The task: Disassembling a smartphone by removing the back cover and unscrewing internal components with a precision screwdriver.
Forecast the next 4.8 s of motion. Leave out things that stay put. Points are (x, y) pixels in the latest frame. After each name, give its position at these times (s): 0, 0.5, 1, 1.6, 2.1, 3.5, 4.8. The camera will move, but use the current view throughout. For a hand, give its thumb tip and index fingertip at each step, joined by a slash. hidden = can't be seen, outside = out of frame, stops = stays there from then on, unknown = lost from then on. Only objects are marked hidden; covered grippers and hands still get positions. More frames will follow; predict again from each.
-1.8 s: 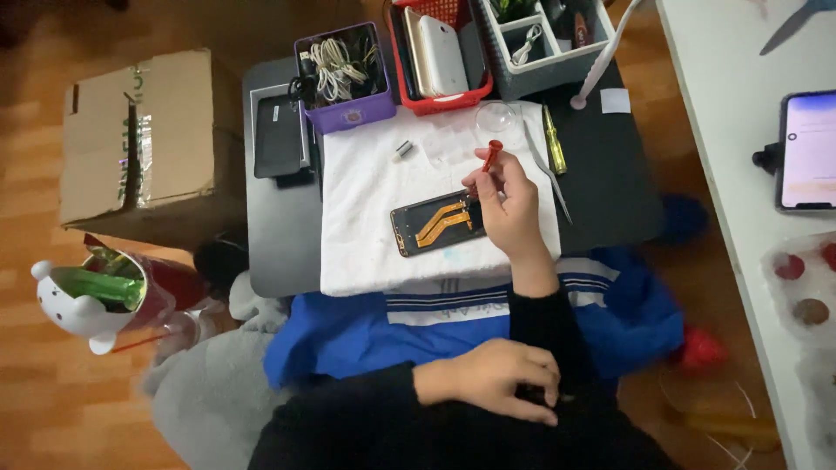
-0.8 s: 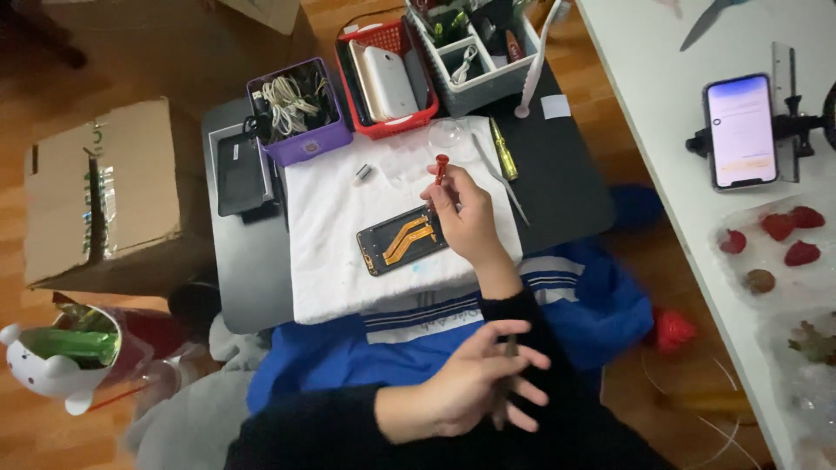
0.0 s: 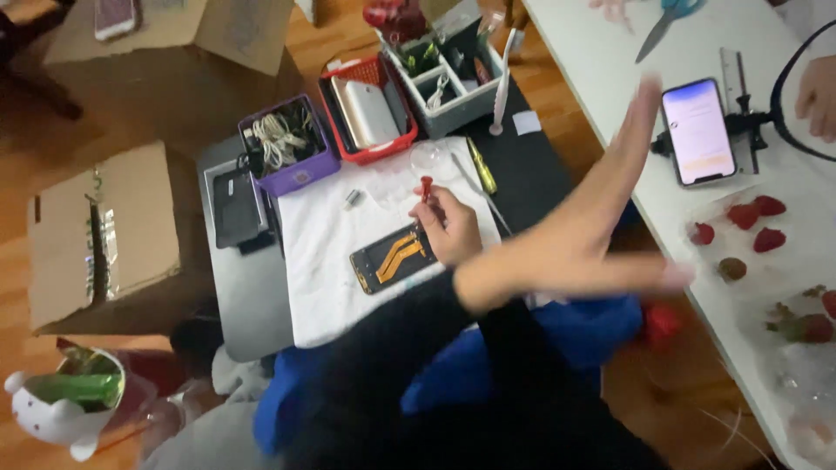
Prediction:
red precision screwdriver: (426, 198) (429, 214) (414, 211) (396, 208) (406, 209) hidden hidden
left hand: (683, 281)/(648, 94) (402, 277)/(372, 237) (413, 274)/(381, 233) (410, 275)/(379, 234) (409, 274)/(379, 234) (436, 250)/(418, 203) (434, 222)/(398, 171)
right hand: (421, 206)/(416, 193) (423, 215)/(425, 181) (408, 217)/(392, 203) (379, 206)/(374, 189) (387, 207)/(386, 188) (423, 210)/(383, 195) (393, 221)/(390, 210)

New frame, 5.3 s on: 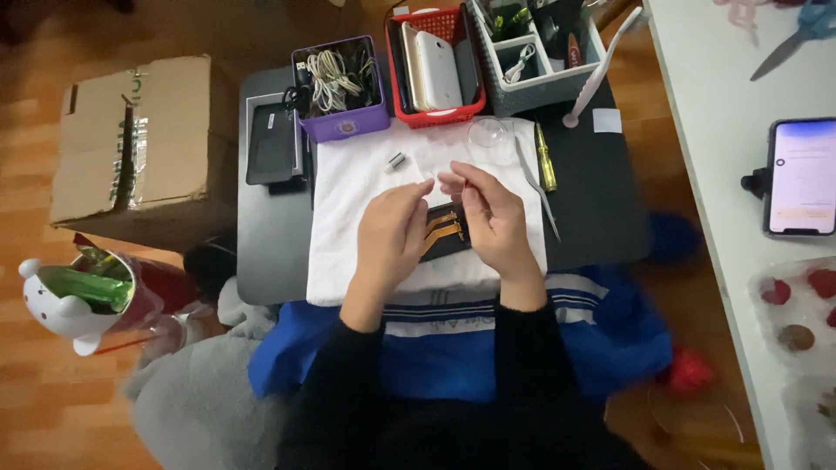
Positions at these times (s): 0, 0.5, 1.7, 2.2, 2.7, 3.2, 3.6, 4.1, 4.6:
red precision screwdriver: (458, 196) (474, 195) (507, 185) (510, 186) (507, 185) (503, 187) stops
left hand: (422, 205)/(431, 178) (433, 212)/(439, 198) (456, 222)/(455, 217) (460, 219)/(448, 215) (454, 227)/(447, 221) (442, 232)/(447, 218) (447, 228)/(452, 215) (456, 231)/(449, 212) (456, 227)/(450, 213)
right hand: (464, 189)/(451, 164) (457, 186)/(458, 167) (537, 168)/(541, 148) (536, 169)/(540, 149) (532, 169)/(535, 149) (525, 168)/(524, 148) stops

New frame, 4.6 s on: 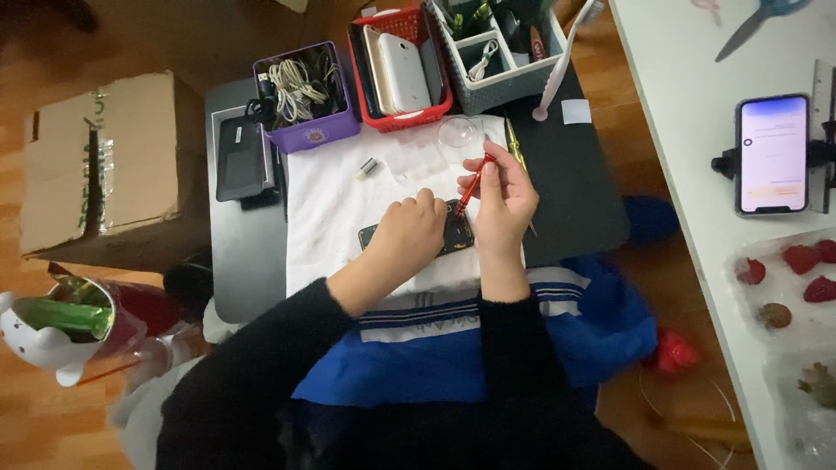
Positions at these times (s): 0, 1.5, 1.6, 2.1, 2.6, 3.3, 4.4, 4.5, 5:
left hand: (431, 228)/(425, 215) (430, 231)/(426, 218) (431, 232)/(427, 219) (430, 232)/(426, 218) (429, 231)/(425, 220) (438, 225)/(430, 219) (439, 226)/(442, 212) (440, 226)/(443, 209) (439, 220)/(445, 203)

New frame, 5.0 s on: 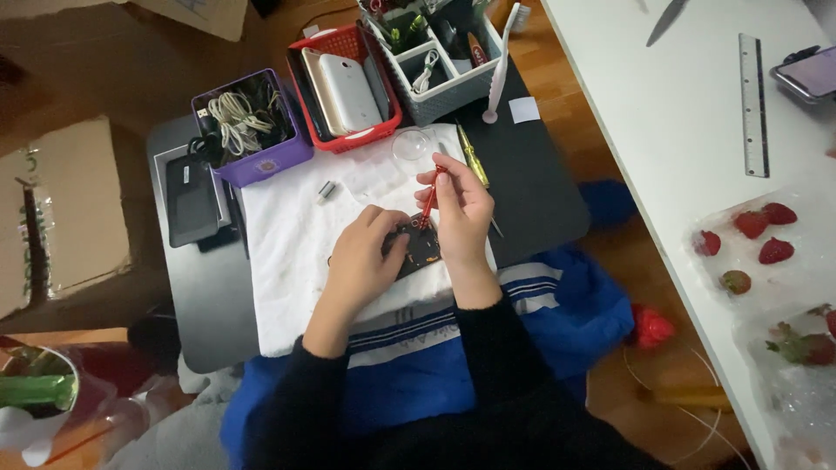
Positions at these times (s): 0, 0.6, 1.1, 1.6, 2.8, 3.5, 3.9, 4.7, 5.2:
red precision screwdriver: (430, 197) (430, 199) (428, 202) (429, 201) (430, 200) (430, 201) (429, 201) (444, 216) (442, 229)
left hand: (403, 238)/(407, 221) (400, 233)/(408, 218) (401, 233)/(411, 216) (404, 236)/(409, 217) (403, 240)/(402, 237) (401, 239)/(401, 236) (401, 236)/(400, 231) (391, 261)/(381, 237) (389, 260)/(378, 240)
right hand: (443, 176)/(436, 157) (445, 177)/(436, 158) (443, 176)/(435, 158) (443, 177)/(437, 159) (445, 177)/(437, 159) (444, 178)/(437, 158) (425, 183)/(432, 155) (458, 199)/(465, 177) (441, 220)/(450, 216)

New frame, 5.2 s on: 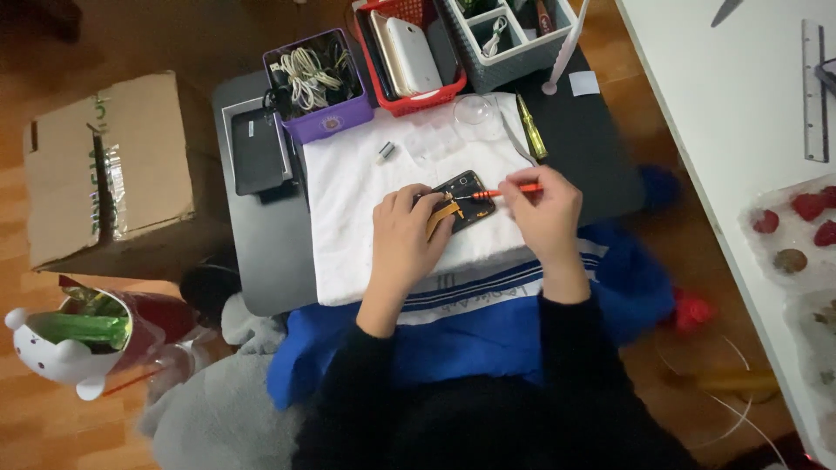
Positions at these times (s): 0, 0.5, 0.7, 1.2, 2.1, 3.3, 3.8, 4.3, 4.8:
red precision screwdriver: (502, 192) (492, 211) stops
left hand: (449, 219)/(440, 199) (451, 219)/(440, 199) (451, 218)/(443, 197) (451, 222)/(455, 200) stops
right hand: (502, 183)/(511, 180) (489, 209)/(490, 204) (487, 211)/(491, 206) (490, 213)/(492, 209) (487, 217)/(491, 215) (490, 211)/(489, 214) (499, 209)/(501, 216) stops

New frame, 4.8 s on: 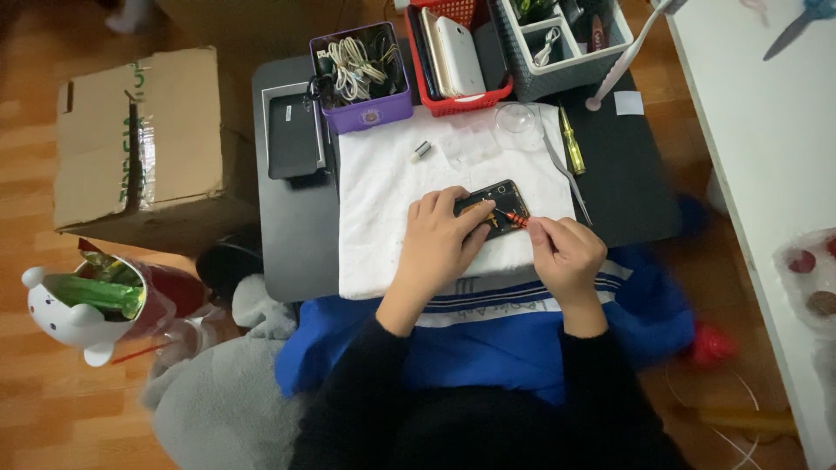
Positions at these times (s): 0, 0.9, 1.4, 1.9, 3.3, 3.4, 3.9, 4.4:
red precision screwdriver: (529, 225) (530, 224) (530, 225) (537, 231) (542, 227) (541, 227) (541, 226) (565, 211)
left hand: (484, 229)/(488, 211) (485, 232)/(493, 204) (488, 231)/(494, 207) (489, 230)/(497, 214) (498, 207)/(485, 204) (497, 207)/(485, 203) (496, 203)/(488, 200) (477, 253)/(461, 203)
right hand: (533, 218)/(532, 223) (531, 221)/(532, 221) (534, 217)/(534, 227) (538, 222)/(540, 234) (545, 222)/(543, 226) (544, 222)/(541, 227) (543, 221)/(542, 225) (578, 202)/(580, 205)

